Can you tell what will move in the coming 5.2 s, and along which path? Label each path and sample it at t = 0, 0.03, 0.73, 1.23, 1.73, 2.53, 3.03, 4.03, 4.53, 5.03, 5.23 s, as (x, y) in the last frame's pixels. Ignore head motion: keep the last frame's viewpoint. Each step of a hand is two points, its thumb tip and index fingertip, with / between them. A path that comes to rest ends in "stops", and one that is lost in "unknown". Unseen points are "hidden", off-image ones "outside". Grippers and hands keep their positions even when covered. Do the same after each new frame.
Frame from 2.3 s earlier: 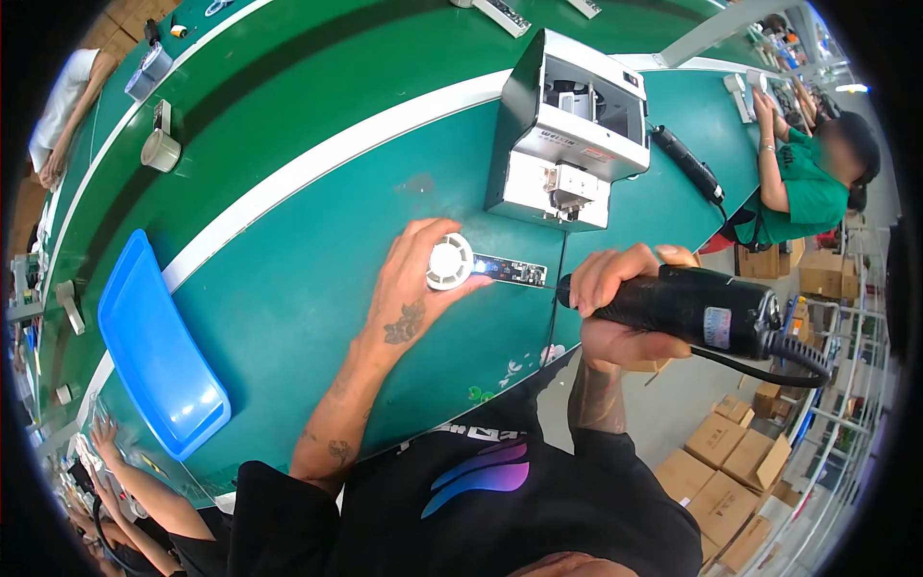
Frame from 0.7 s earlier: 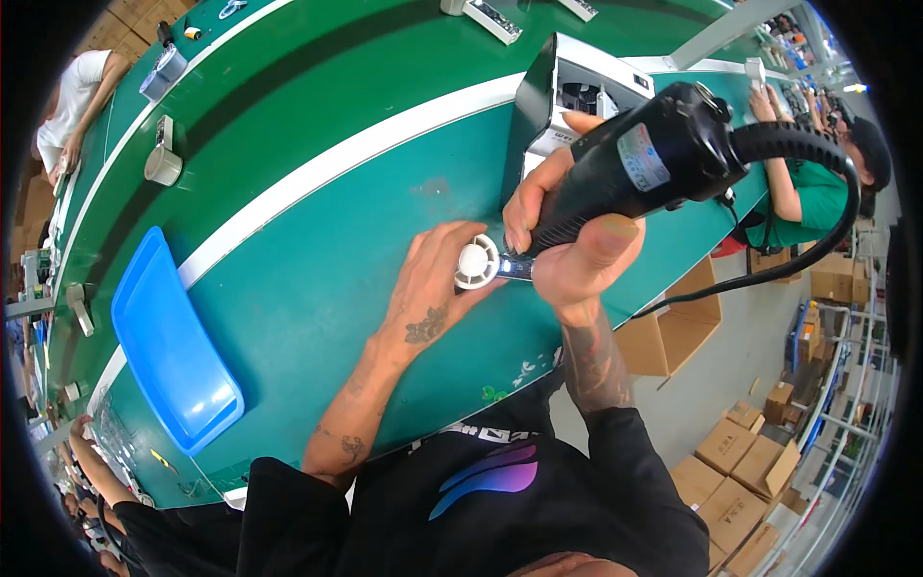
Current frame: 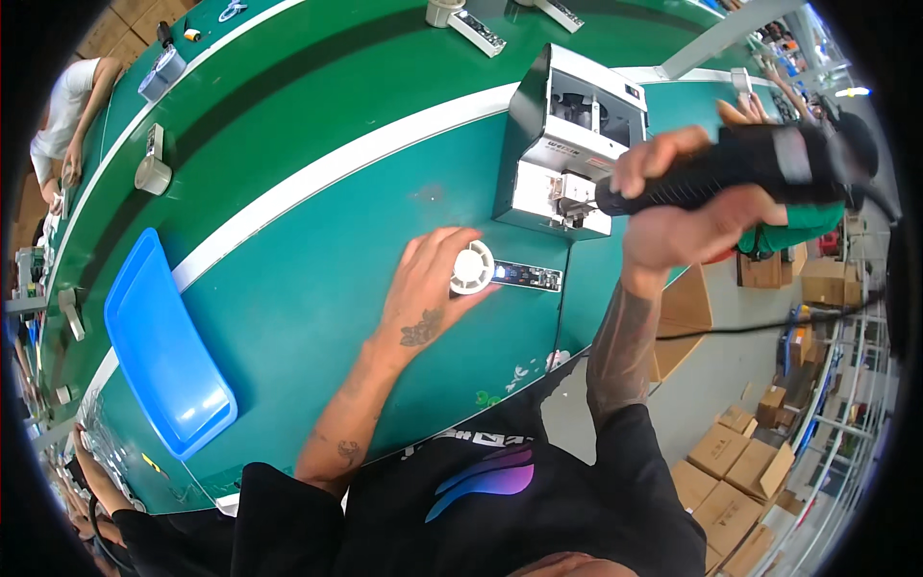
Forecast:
black electric screwdriver: (728, 170) (716, 158) (630, 205) (623, 296) (689, 316) (699, 286) (695, 142) (684, 237) (732, 200) (685, 213) (679, 222)
white handheld fan body: (493, 271) (492, 271) (480, 271) (471, 270) (235, 97) (188, 137) stops
white handheld fan body: (460, 19) (460, 19) (460, 19) (460, 19) (460, 19) (395, 69) (497, 272) (491, 269) (482, 256) stops
left hand: (489, 287)/(477, 235) (489, 286)/(476, 235) (490, 288)/(478, 233) (483, 293)/(481, 234) (256, 97)/(218, 104) (361, 79)/(368, 35) (483, 284)/(477, 227) (487, 283)/(467, 219) (483, 272)/(450, 202) stops
right hand: (777, 237)/(708, 114) (767, 211)/(697, 104) (682, 244)/(589, 143) (595, 367)/(552, 220) (744, 348)/(712, 280) (749, 296)/(704, 247) (747, 182)/(664, 87) (730, 278)/(666, 186) (785, 263)/(701, 121) (750, 257)/(666, 157) (737, 259)/(660, 165)

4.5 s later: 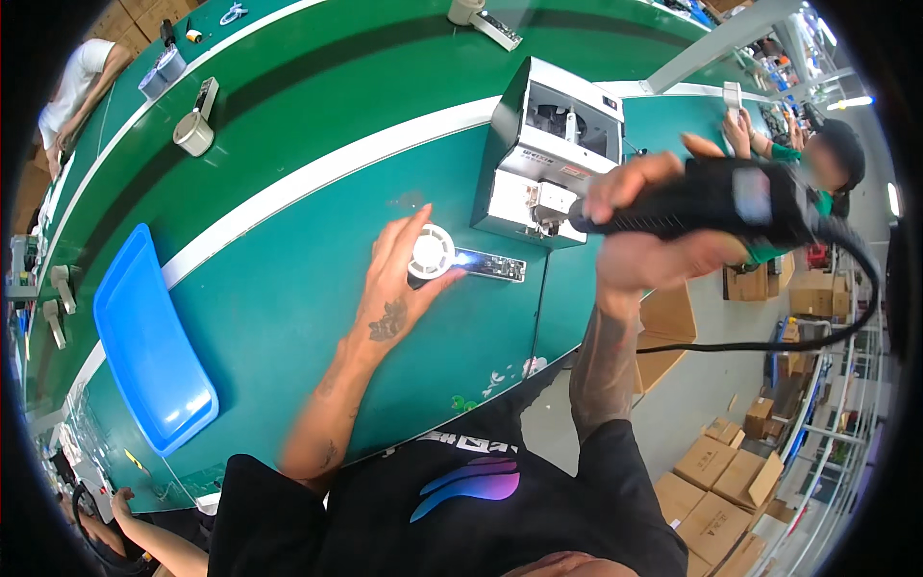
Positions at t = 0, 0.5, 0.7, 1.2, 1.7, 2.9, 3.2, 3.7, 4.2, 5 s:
black electric screwdriver: (699, 202) (655, 217) (650, 227) (639, 270) (652, 157) (573, 192) (709, 203) (644, 201) (590, 220) (727, 194)
left hand: (460, 279)/(430, 210) (456, 277)/(428, 208) (461, 278)/(430, 210) (458, 280)/(431, 211) (467, 285)/(446, 214) stops
right hand: (753, 258)/(672, 129) (720, 257)/(637, 164) (708, 261)/(633, 173) (686, 321)/(619, 207) (719, 183)/(634, 110) (619, 244)/(526, 146) (774, 257)/(689, 124) (727, 253)/(617, 140) (670, 271)/(570, 148) (831, 274)/(739, 111)

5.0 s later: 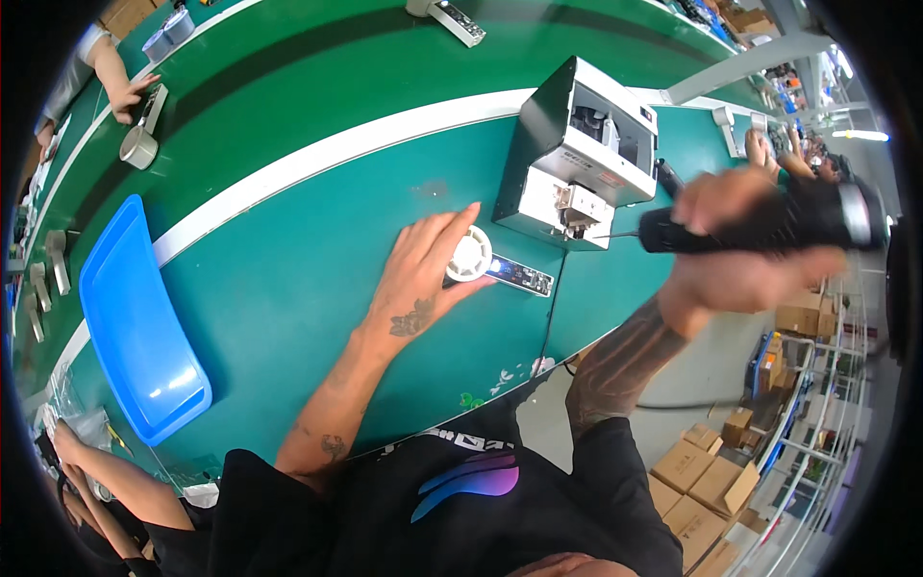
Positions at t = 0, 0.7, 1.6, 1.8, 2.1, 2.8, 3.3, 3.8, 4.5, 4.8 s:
black electric screwdriver: (757, 224) (646, 207) (622, 281) (652, 297) (661, 290) (630, 295) (628, 287) (629, 292) (719, 179) (703, 221)
white handheld fan body: (487, 263) (481, 261) (477, 263) (441, 269) (191, 117) (171, 98) stops
white handheld fan body: (438, 12) (438, 12) (438, 12) (438, 12) (438, 12) (438, 12) (438, 12) (379, 26) (484, 255) (478, 249)
left hand: (486, 284)/(477, 207) (482, 283)/(473, 204) (482, 282)/(476, 204) (428, 280)/(442, 223) (246, 106)/(210, 100) (386, 34)/(372, 20) (360, 37)/outside (329, 63)/(307, 23) (448, 275)/(441, 217) (450, 269)/(441, 208)
right hand: (838, 309)/(778, 150) (735, 259)/(622, 139) (662, 371)/(588, 221) (722, 338)/(673, 243) (706, 293)/(681, 254) (671, 291)/(647, 263) (670, 283)/(644, 255) (669, 287)/(646, 256) (778, 242)/(697, 119) (762, 271)/(682, 161)

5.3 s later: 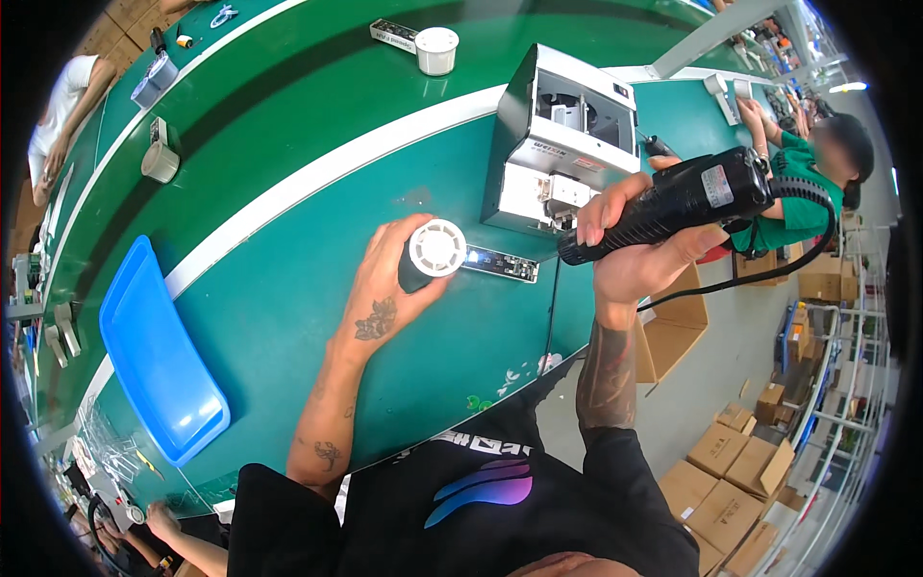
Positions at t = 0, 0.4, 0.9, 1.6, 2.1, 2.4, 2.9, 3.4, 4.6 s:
black electric screwdriver: (668, 206) (673, 230) (784, 269) (683, 153) (664, 205) (666, 212) (663, 214) (726, 203) (674, 249)
right hand: (733, 242)/(646, 154) (738, 279)/(667, 167) (794, 365)/(812, 239) (775, 192)/(660, 93) (740, 242)/(652, 146) (743, 256)/(658, 150) (740, 269)/(649, 167) (799, 283)/(725, 133) (749, 308)/(673, 192)

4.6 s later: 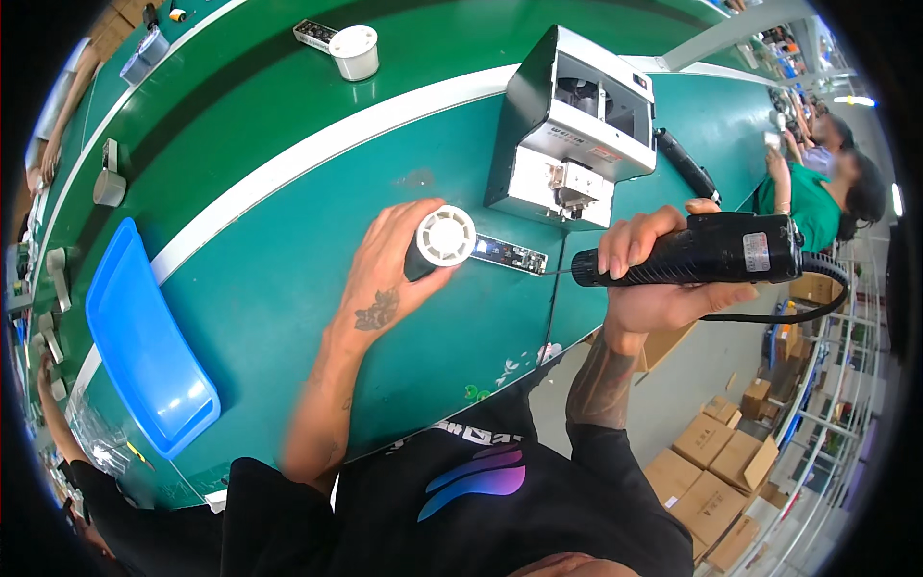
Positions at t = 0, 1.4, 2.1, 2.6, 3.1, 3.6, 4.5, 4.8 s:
black electric screwdriver: (689, 251) (721, 159) (661, 179) (675, 186) (660, 183) (757, 197) (647, 203) (657, 249)
white handheld fan body: (466, 244) (503, 251) (500, 251) (504, 246) (502, 244) (506, 249) (489, 253) (491, 256)
left hand: (449, 264)/(437, 206) (478, 268)/(471, 202) (479, 271)/(471, 202) (476, 272)/(473, 204) (477, 271)/(473, 205) (479, 272)/(474, 205) stops
right hand: (758, 316)/(693, 194) (797, 225)/(687, 102) (744, 233)/(630, 111) (745, 242)/(643, 114) (725, 255)/(601, 126) (813, 295)/(747, 119) (726, 268)/(611, 140) (705, 337)/(610, 180)

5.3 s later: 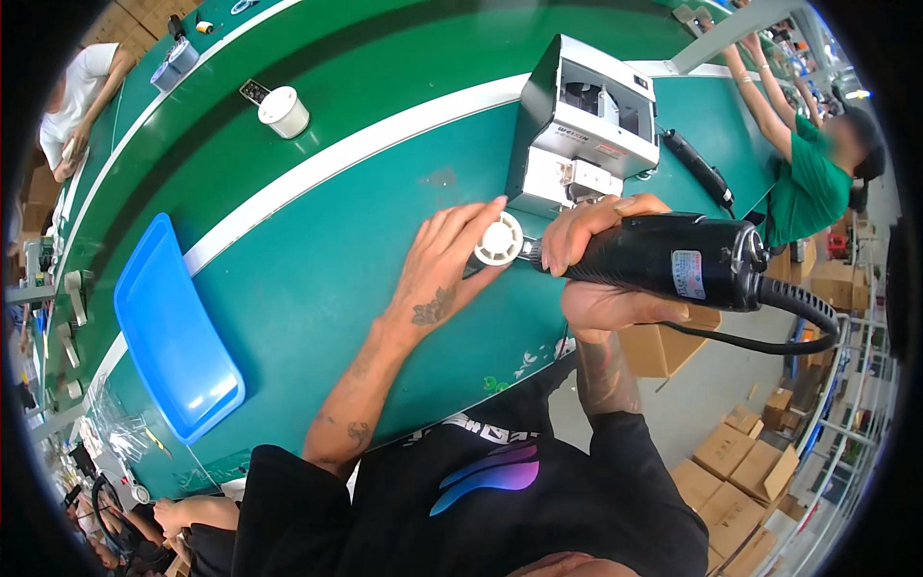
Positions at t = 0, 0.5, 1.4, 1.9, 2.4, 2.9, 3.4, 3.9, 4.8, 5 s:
black electric screwdriver: (649, 257) (687, 312) (767, 266) (697, 156) (673, 166) (668, 167) (661, 167) (758, 238) (694, 200) (695, 213)
white handheld fan body: (506, 242) (175, 121) (168, 143) stops
white handheld fan body: (278, 110) (278, 110) (371, 153) (483, 277) (494, 268) (494, 267) (494, 266) (491, 236) stops
left hand: (497, 271)/(502, 204) (188, 119)/(147, 135) (390, 180)/(351, 94) (474, 311)/(511, 230) (479, 289)/(489, 256) (477, 291)/(489, 256) (474, 292)/(487, 257) (479, 252)/(467, 179) (496, 248)/(479, 184) (495, 248)/(480, 184)
right hand: (697, 340)/(615, 199) (743, 327)/(706, 267) (819, 313)/(798, 198) (731, 189)/(663, 110) (720, 194)/(647, 118) (721, 198)/(640, 120) (702, 210)/(619, 136) (812, 308)/(741, 162) (739, 238)/(672, 155) (739, 254)/(673, 162)

